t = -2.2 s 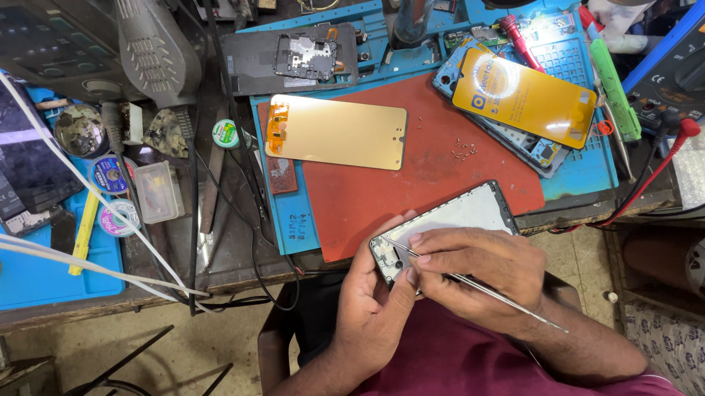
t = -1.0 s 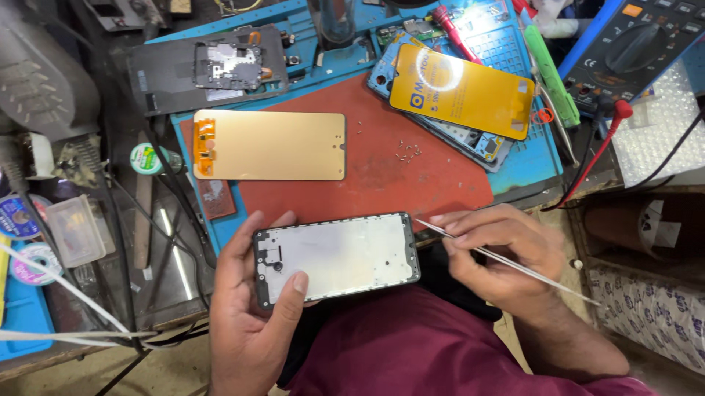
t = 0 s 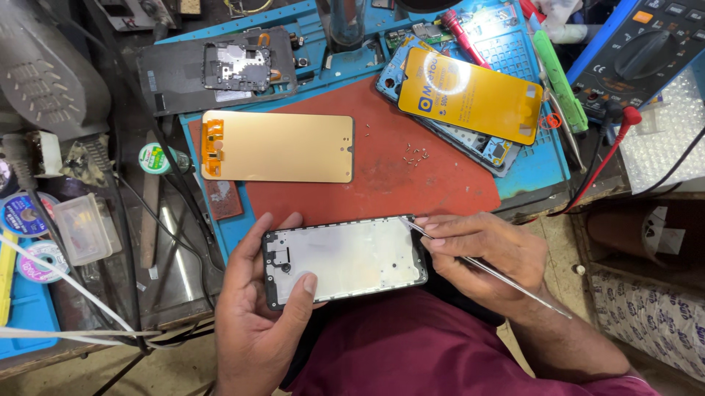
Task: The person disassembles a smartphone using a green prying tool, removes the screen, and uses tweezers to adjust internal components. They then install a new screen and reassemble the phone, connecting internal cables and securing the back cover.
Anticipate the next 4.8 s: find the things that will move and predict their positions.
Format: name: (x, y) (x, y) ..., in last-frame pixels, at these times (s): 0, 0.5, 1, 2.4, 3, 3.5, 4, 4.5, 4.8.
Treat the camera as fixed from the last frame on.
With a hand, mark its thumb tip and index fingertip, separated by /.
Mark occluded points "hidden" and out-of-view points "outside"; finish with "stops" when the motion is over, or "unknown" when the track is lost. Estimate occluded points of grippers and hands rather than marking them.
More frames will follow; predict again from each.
smartphone chassis with battery and circuit board: (345, 261) (346, 256) (346, 254) (322, 267) (365, 300) (364, 281) (372, 262) (375, 245) (330, 296)
long metal tweezers: (487, 268) (439, 263) (423, 243) (555, 56) (543, 62) stops
left hand: (308, 279)/(269, 217) (312, 277)/(276, 212) (312, 270)/(276, 205) (286, 293)/(232, 244) (331, 310)/(291, 246) (331, 303)/(282, 259) (348, 315)/(345, 251) (368, 316)/(345, 239) (174, 356)/(306, 235)
right hand: (427, 243)/(438, 239) (383, 248)/(386, 240) (358, 238)/(356, 229) (560, 76)/(574, 75) (415, 277)/(422, 262) (420, 278)/(439, 203) (390, 229)/(373, 185) (398, 251)/(389, 215) (380, 352)/(351, 332)

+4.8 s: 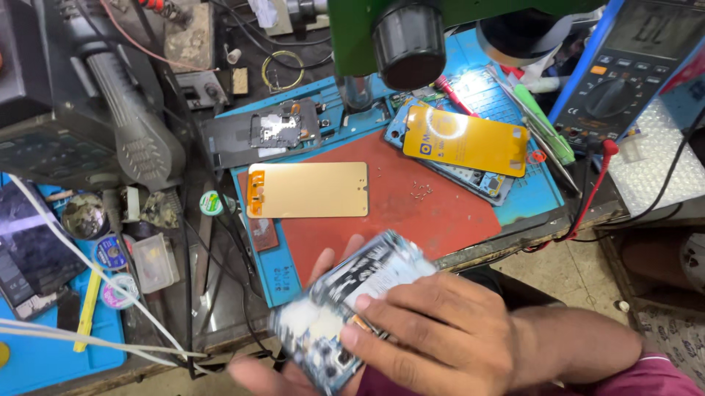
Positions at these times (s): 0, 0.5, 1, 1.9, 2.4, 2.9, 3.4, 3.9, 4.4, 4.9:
smartphone chassis with battery and circuit board: (352, 303) (350, 286) (348, 304) (321, 325) (333, 321) (329, 317) (328, 322) (349, 309) (393, 300) (394, 301)
replacement screen with yellow printed backing: (465, 141) (465, 141) (462, 135) (470, 155) (416, 226) (415, 263) (458, 290) (462, 276) (427, 291) (423, 293)
left hand: (231, 352)/(333, 256) (341, 304)/(333, 253) (343, 305)/(326, 255) (294, 315)/(334, 248) (343, 311)/(340, 245) (355, 308)/(338, 245) (283, 302)/(349, 236) (310, 344)/(331, 242) (399, 359)/(374, 248) (400, 357)/(378, 248)
right hand: (395, 347)/(370, 327) (456, 192)/(446, 160) (466, 157)/(474, 107) (498, 167)/(492, 137) (434, 245)/(426, 218) (472, 254)/(448, 236) (486, 316)/(442, 276) (502, 290)/(436, 255) (448, 342)/(431, 267) (443, 345)/(425, 272)

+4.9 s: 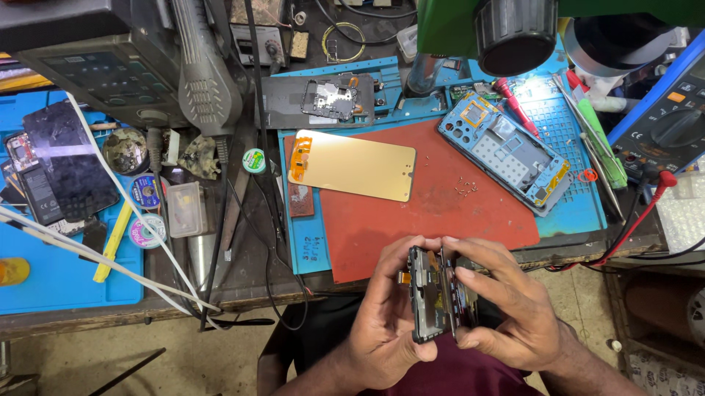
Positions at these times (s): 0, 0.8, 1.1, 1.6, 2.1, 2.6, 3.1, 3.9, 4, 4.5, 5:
smartphone chassis with battery and circuit board: (427, 294) (426, 298) (435, 297) (438, 295) (452, 280) (435, 262) (392, 254) (439, 257) (437, 268) (435, 269) (440, 288)
replacement screen with yellow printed backing: (454, 293) (448, 298) (444, 297) (444, 294) (454, 278) (435, 260) (393, 252) hidden hidden hidden hidden
left hand: (429, 349)/(415, 240) (428, 354)/(417, 244) (429, 353)/(416, 242) (425, 349)/(411, 244) (436, 317)/(421, 217) (383, 248)/(384, 208) (333, 239)/(334, 202) (392, 274)/(401, 217) (398, 281)/(403, 209) (408, 283)/(416, 219) (428, 299)/(433, 248)
right hand: (465, 347)/(460, 271) (454, 353)/(446, 279) (444, 352)/(436, 280) (434, 351)/(426, 281) (436, 310)/(449, 267) (451, 305)/(491, 228) (460, 270)/(454, 253) (523, 226)/(526, 219) (523, 239)/(515, 195) (475, 291)/(468, 268) (472, 303)/(474, 270)

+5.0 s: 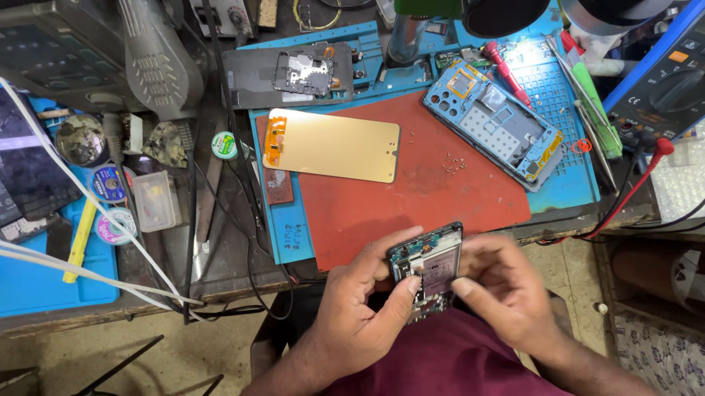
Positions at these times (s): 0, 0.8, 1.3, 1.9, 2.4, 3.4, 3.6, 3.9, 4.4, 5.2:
smartphone chassis with battery and circuit board: (427, 272) (438, 306) (437, 305) (436, 305) (442, 308) (446, 305) (450, 306) (453, 306) (455, 305) (448, 302)
left hand: (414, 285)/(418, 231) (425, 307)/(421, 235) (426, 307)/(420, 233) (424, 307)/(419, 235) (435, 300)/(431, 243) (441, 300)/(442, 246) (442, 300)/(442, 246) (434, 292)/(446, 244) (438, 297)/(450, 249) (431, 283)/(439, 244)
right hand: (460, 284)/(462, 250) (443, 281)/(435, 250) (440, 280)/(434, 251) (437, 279)/(432, 251) (449, 285)/(450, 256) (459, 292)/(454, 256) (459, 291)/(456, 254) (465, 294)/(463, 247) (473, 306)/(467, 251) (461, 286)/(455, 247)

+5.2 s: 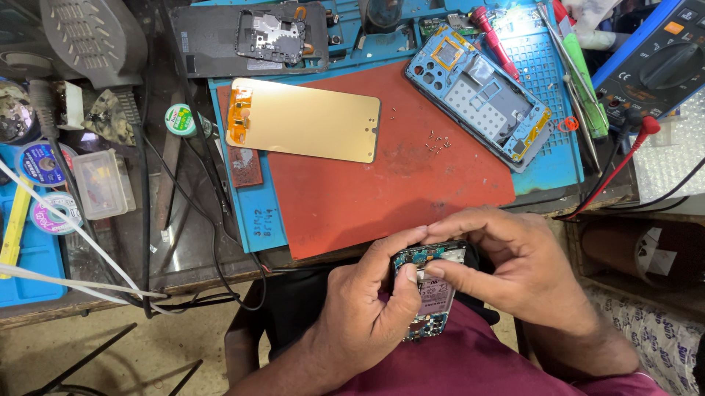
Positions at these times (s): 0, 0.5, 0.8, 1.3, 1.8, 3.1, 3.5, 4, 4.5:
smartphone chassis with battery and circuit board: (427, 289) (426, 291) (423, 289) (425, 274) (432, 284) (459, 295) (461, 292) (460, 289) (398, 246)
left hand: (410, 270)/(419, 229) (407, 275)/(418, 232) (410, 276)/(416, 236) (410, 283)/(416, 245) (416, 298)/(426, 261) (427, 317)/(443, 286) (428, 314)/(443, 286) (427, 310)/(446, 273) (363, 238)/(369, 197)
right hand: (441, 272)/(436, 232) (433, 271)/(433, 234) (435, 275)/(437, 239) (425, 289)/(434, 270) (438, 301)/(444, 284) (441, 330)/(456, 313) (438, 317)/(460, 305) (444, 307)/(480, 264) (419, 269)/(417, 214)

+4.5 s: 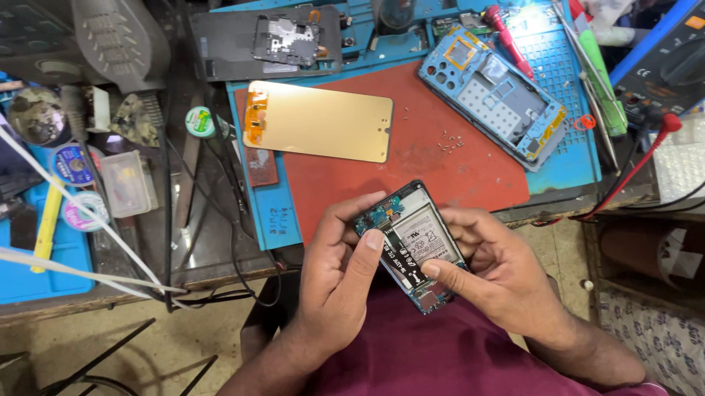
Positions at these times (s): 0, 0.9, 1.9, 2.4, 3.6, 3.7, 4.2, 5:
smartphone chassis with battery and circuit board: (410, 246) (391, 201) (392, 225) (398, 223) (377, 224) stops
left hand: (375, 239)/(381, 198) (331, 251)/(309, 207) (393, 263)/(389, 234) (381, 227)/(384, 200) (345, 195)/(342, 186) (350, 195)/(347, 184) (356, 195)/(351, 181) (353, 191)/(348, 176)
right hand: (431, 270)/(429, 215) (450, 209)/(471, 138) (426, 232)/(415, 175) (434, 250)/(431, 207) (423, 228)/(407, 221) (413, 227)/(396, 224) stops

